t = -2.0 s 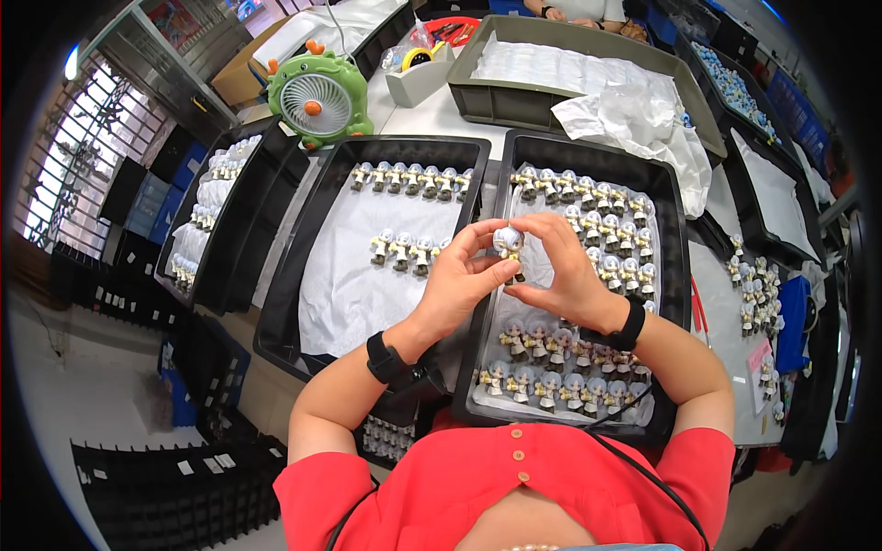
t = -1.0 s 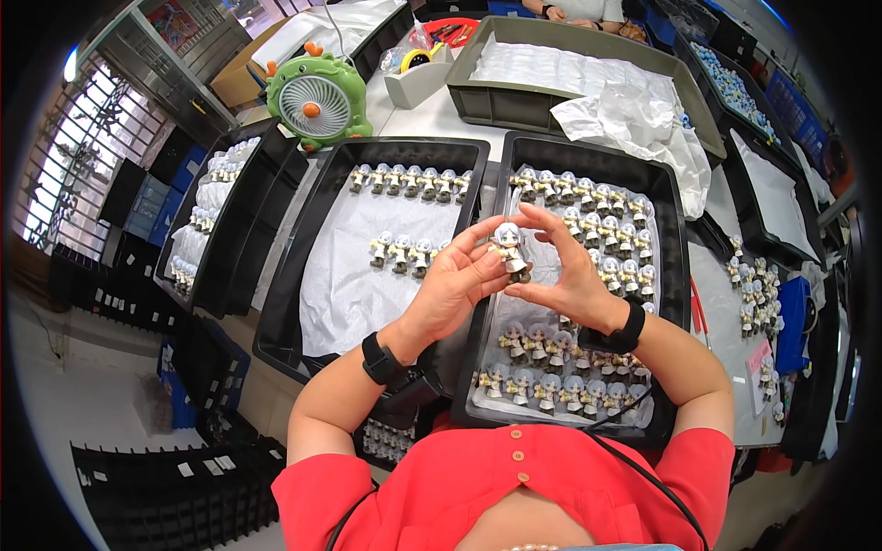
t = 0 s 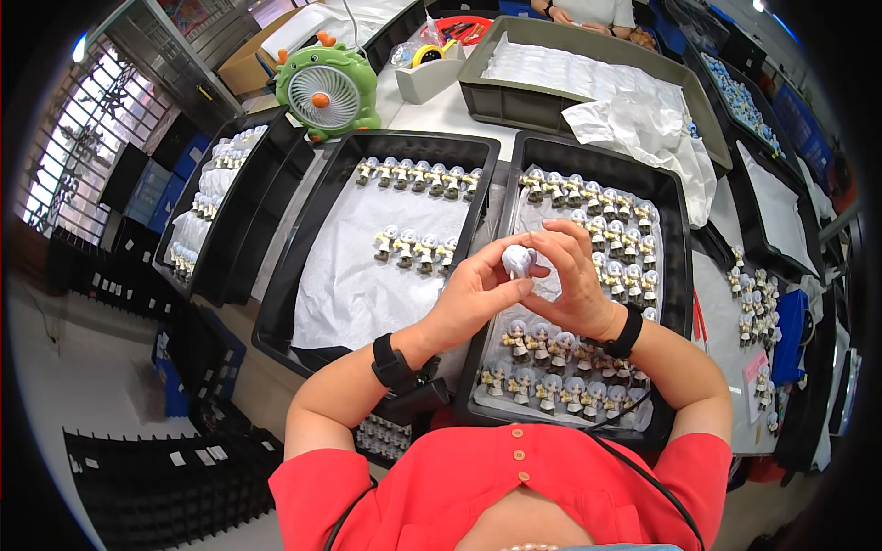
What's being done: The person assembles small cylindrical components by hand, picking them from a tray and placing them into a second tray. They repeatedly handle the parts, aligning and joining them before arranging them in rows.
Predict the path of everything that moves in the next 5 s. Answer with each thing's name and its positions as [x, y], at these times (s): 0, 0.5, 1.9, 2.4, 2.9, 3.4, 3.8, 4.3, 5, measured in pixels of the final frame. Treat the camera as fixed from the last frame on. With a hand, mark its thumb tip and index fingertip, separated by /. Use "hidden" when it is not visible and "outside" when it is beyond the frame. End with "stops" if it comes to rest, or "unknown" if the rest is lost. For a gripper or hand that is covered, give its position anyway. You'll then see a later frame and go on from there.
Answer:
small white and gold figurine: [518, 263] [517, 268] [508, 242] [360, 209] [365, 235] stops
small white and gold figurine: hidden hidden [563, 314] [563, 314] [563, 314] [558, 306] [532, 276] [521, 259] [520, 253]
left hand: [528, 283]/[536, 237] [507, 252]/[538, 236] [490, 233]/[513, 218] [365, 215]/[358, 196] [370, 235]/[365, 223] [493, 257]/[505, 225] [532, 291]/[525, 230] [511, 262]/[510, 220] [501, 247]/[508, 218]
right hand: [522, 288]/[527, 241] [512, 306]/[522, 240] [526, 271]/[533, 261] [535, 255]/[535, 242] [562, 264]/[562, 248] [565, 313]/[556, 289] [538, 286]/[534, 232] [524, 300]/[525, 214] [524, 289]/[533, 202]

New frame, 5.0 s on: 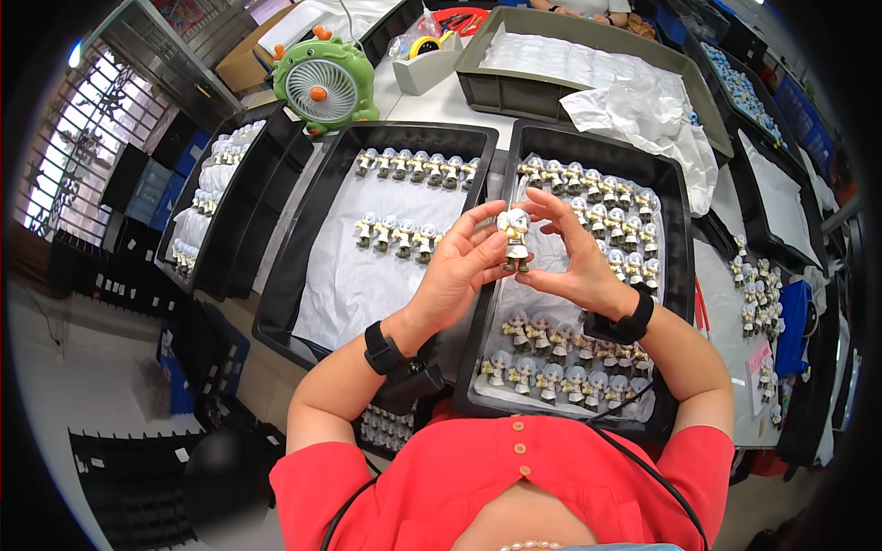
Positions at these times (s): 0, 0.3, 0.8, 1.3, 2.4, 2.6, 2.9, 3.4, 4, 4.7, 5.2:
small white and gold figurine: [515, 238] [512, 242] [514, 240] [522, 239] [515, 254] [518, 254] [521, 249] [520, 246] [507, 247] [506, 258] [341, 196]
left hand: [499, 235]/[506, 206] [501, 233]/[502, 212] [489, 227]/[499, 218] [492, 232]/[513, 232] [495, 235]/[531, 263] [498, 237]/[532, 258] [511, 252]/[534, 238] [510, 252]/[531, 226] [498, 241]/[513, 209] [490, 252]/[512, 214] [353, 205]/[350, 186]
right hand: [524, 277]/[530, 189] [522, 283]/[527, 191] [524, 278]/[536, 188] [526, 268]/[532, 196] [517, 281]/[512, 218] [518, 289]/[513, 216] [520, 286]/[520, 202] [518, 280]/[521, 211] [516, 289]/[517, 222] [513, 299]/[517, 234] [522, 273]/[515, 232]

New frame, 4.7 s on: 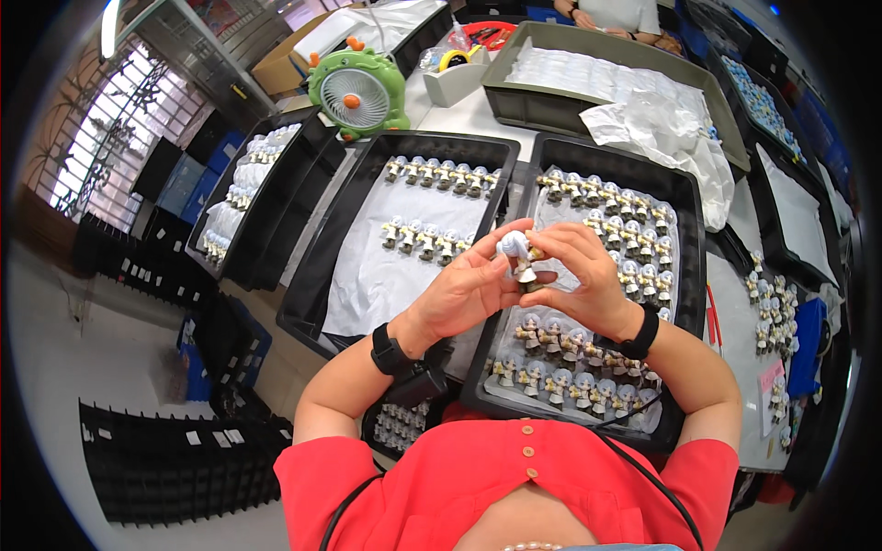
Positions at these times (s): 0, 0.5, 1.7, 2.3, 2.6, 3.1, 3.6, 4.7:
small white and gold figurine: [520, 259] [373, 197] [380, 223] stops
small white and gold figurine: [529, 332] [529, 332] [529, 332] [529, 328] [532, 324] [531, 326] [536, 301] [531, 250]
left hand: [505, 253]/[530, 220] [383, 207]/[381, 189] [381, 227]/[379, 216] [440, 270]/[430, 246] [443, 313]/[434, 280] [431, 326]/[447, 300] [426, 334]/[445, 316] [525, 244]/[530, 220]
right hand: [527, 302]/[532, 238] [538, 278]/[532, 238] [551, 276]/[542, 257] [533, 343]/[530, 319] [537, 338]/[532, 316] [538, 338]/[532, 316] [542, 312]/[536, 287] [530, 290]/[548, 196]

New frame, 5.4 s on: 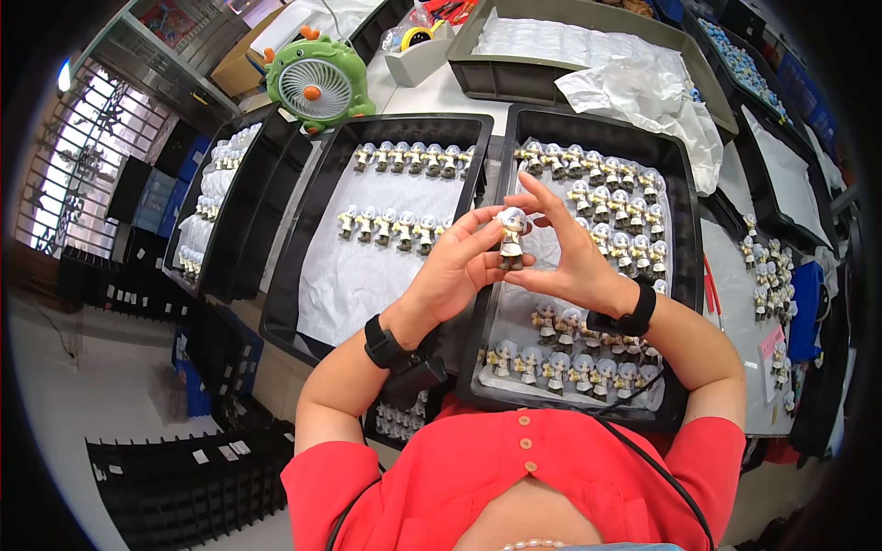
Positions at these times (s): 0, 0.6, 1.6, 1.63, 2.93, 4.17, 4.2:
small white and gold figurine: [511, 238] [509, 237] [501, 225] [501, 226] [332, 176] [338, 214] [337, 214]
left hand: [493, 221]/[509, 209] [515, 246]/[516, 223] [484, 217]/[513, 207] [484, 218]/[512, 207] [338, 183]/[329, 169] [346, 247]/[347, 203] [347, 248]/[346, 202]
right hand: [515, 278]/[523, 173] [509, 282]/[510, 222] [521, 259]/[536, 204] [520, 262]/[535, 210] [528, 246]/[521, 222] unknown

